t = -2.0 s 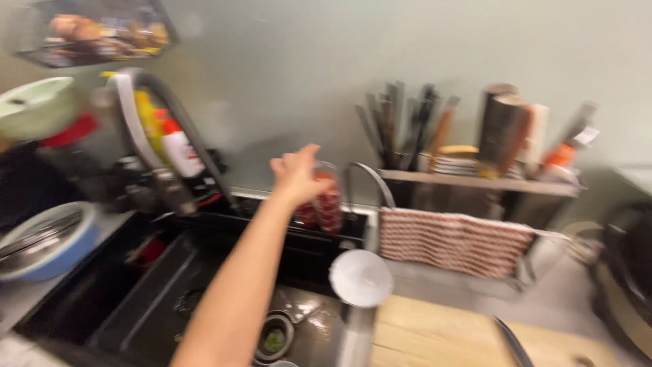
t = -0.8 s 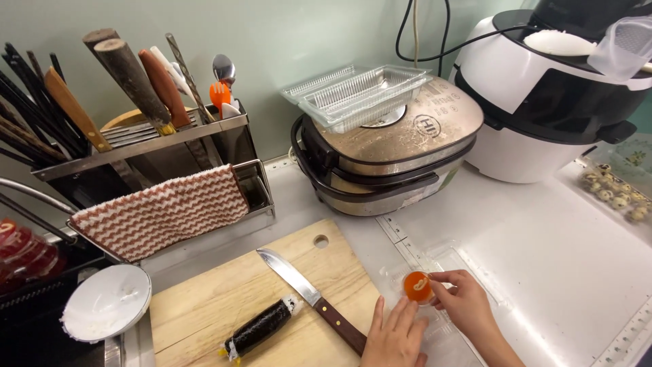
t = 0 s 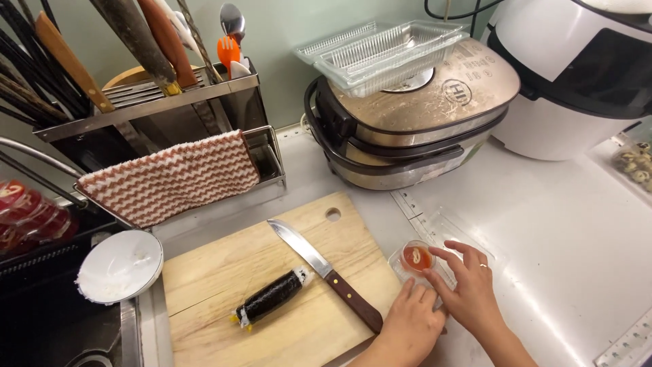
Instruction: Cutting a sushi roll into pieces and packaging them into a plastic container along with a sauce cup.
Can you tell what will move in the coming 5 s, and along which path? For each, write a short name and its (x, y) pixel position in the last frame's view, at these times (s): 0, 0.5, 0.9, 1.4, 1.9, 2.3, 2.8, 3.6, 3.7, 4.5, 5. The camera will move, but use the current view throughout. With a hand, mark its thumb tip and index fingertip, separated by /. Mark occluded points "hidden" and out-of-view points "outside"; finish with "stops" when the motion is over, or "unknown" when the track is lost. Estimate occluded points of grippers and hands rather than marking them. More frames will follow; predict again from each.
kitchen knife with wooden handle: (326, 271) (326, 271) (326, 271) (326, 271) (318, 266) (353, 270) (354, 283) (330, 306) (330, 306) (332, 315) (327, 311)
seaweed sushi roll: (272, 297) (272, 297) (272, 297) (272, 297) (274, 291) (276, 288) (266, 281) (279, 288) stops
left hand: (442, 319)/(444, 309) (403, 287)/(407, 266) (407, 297)/(414, 279) (399, 301)/(409, 281) (296, 303)/(275, 270) (296, 297)/(280, 276) (271, 276)/(275, 274) (298, 289)/(287, 274) stops
right hand: (427, 273)/(431, 250) (429, 318)/(434, 295) (448, 312)/(449, 289) (415, 272)/(421, 257) (341, 301)/(344, 273) (374, 315)/(362, 306) (364, 314)/(359, 319) (343, 349)/(354, 338) (342, 349)/(354, 340) (343, 353)/(358, 348) (336, 346)/(352, 342)

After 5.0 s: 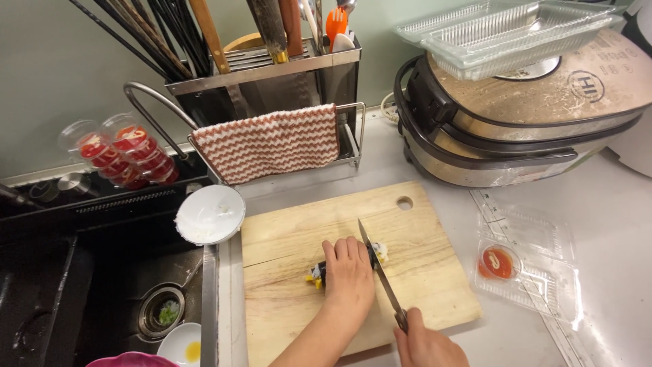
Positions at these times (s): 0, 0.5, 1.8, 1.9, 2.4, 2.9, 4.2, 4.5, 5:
kitchen knife with wooden handle: (391, 295) hidden (388, 286) (380, 291) (367, 280) (368, 284) (432, 267) (432, 270) (406, 289)
seaweed sushi roll: (344, 265) (346, 264) (329, 260) (329, 261) (329, 263) (328, 265) (305, 263) stops
left hand: (364, 265)/(355, 246) (357, 265)/(353, 247) (349, 272)/(338, 244) (350, 270)/(339, 241) (343, 264)/(338, 246) (343, 262)/(338, 246) (355, 271)/(344, 225) (373, 282)/(355, 223) (369, 263)/(366, 228)

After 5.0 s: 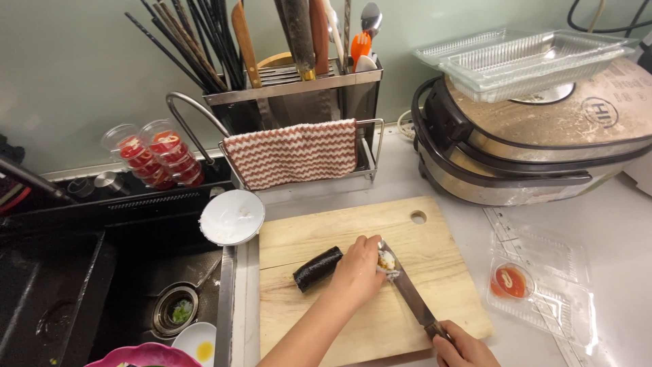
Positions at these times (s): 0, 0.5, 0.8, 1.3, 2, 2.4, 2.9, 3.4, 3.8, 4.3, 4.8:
kitchen knife with wooden handle: (416, 303) (331, 262) (272, 234) (273, 231) (269, 226) (298, 219) (425, 263) (422, 294) (424, 309) (368, 273) (317, 250)
sushi end scraps of rice and filling: (386, 262) (353, 234) (233, 212) (234, 214) (238, 219) stops
left hand: (380, 274)/(379, 239) (354, 249)/(350, 223) (242, 221)/(233, 201) (244, 208)/(235, 207) (223, 209)/(219, 210) (227, 213)/(220, 210) (233, 205)/(228, 210) (376, 284)/(367, 263) (375, 272)/(363, 262) (314, 228)/(307, 225) (220, 215)/(210, 215)

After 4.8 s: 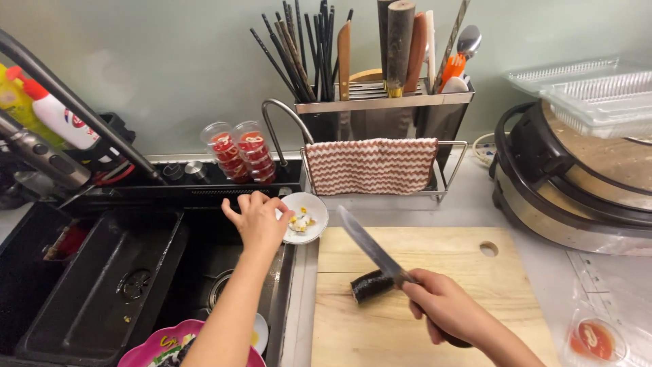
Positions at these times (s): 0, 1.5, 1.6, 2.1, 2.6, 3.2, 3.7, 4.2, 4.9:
kitchen knife with wooden handle: (387, 263) (483, 309) (485, 312) (509, 330) (489, 337) (469, 344) (458, 309) (467, 350) (453, 311)
seaweed sushi roll: (375, 284) (375, 284) (375, 284) (386, 277) (432, 297) (429, 297) (430, 297) (431, 295) (427, 292)
left hand: (291, 213)/(283, 212) (320, 246)/(310, 236) (350, 257)/(341, 252) (398, 291)/(390, 269) (443, 311)/(433, 283) (442, 309)/(432, 289) (435, 305)/(432, 291) stops
right hand: (403, 286)/(405, 300) (504, 347)/(487, 349) (506, 351)/(489, 352) outside outside outside (464, 351)/(474, 352) outside (459, 353)/(471, 359)

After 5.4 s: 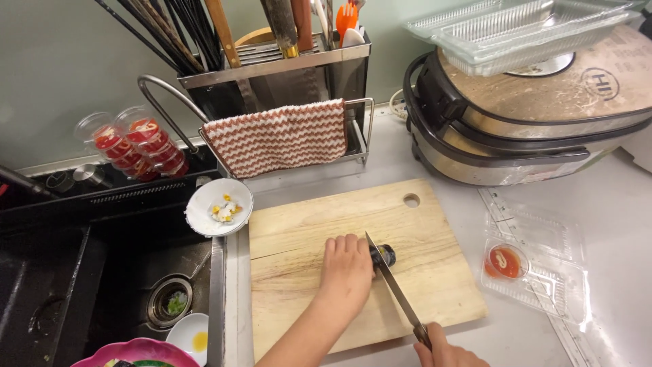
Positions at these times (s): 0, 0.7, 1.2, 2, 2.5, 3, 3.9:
kitchen knife with wooden handle: (403, 303) (397, 292) (386, 291) (369, 265) (368, 266) (393, 299) (378, 281)
seaweed sushi roll: (360, 260) (349, 262) (347, 262) (345, 262) (345, 262) (347, 263) (340, 260)
left hand: (372, 269)/(361, 248) (362, 272)/(349, 241) (354, 270)/(350, 259) (348, 269)/(347, 257) (351, 270)/(348, 258) (365, 277)/(350, 252) (346, 265)/(341, 246)
right hand: (416, 346)/(433, 345) (408, 335)/(418, 335) (397, 330)/(409, 329) (381, 302)/(391, 307) (379, 305)/(391, 303) (403, 333)/(419, 329) (390, 321)/(404, 319)

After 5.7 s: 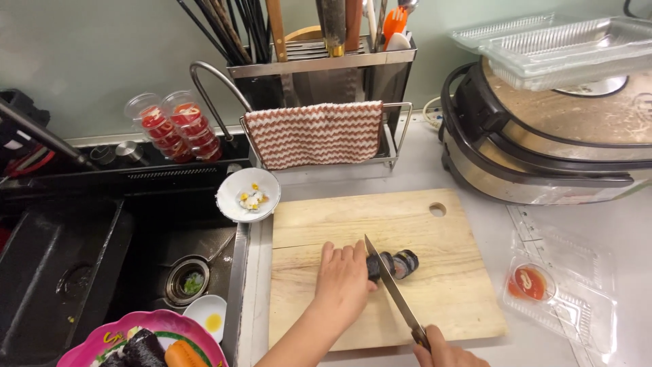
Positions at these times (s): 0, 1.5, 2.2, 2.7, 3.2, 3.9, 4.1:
kitchen knife with wooden handle: (402, 305) (382, 286) (376, 281) (396, 291) (381, 297) (379, 302) (364, 274)
seaweed sushi roll: (359, 269) (350, 265) (350, 264) (347, 265) stops
left hand: (378, 281)/(360, 250) (353, 271)/(353, 260) (361, 271)/(350, 255) (365, 277)/(348, 251) (356, 274)/(345, 253) (355, 276)/(342, 259) (350, 274)/(341, 257)
right hand: (418, 341)/(430, 323) (391, 323)/(405, 319) (385, 318)/(399, 312) (405, 332)/(419, 333) (392, 338)/(409, 334) (386, 342)/(404, 338) (373, 316)/(388, 308)

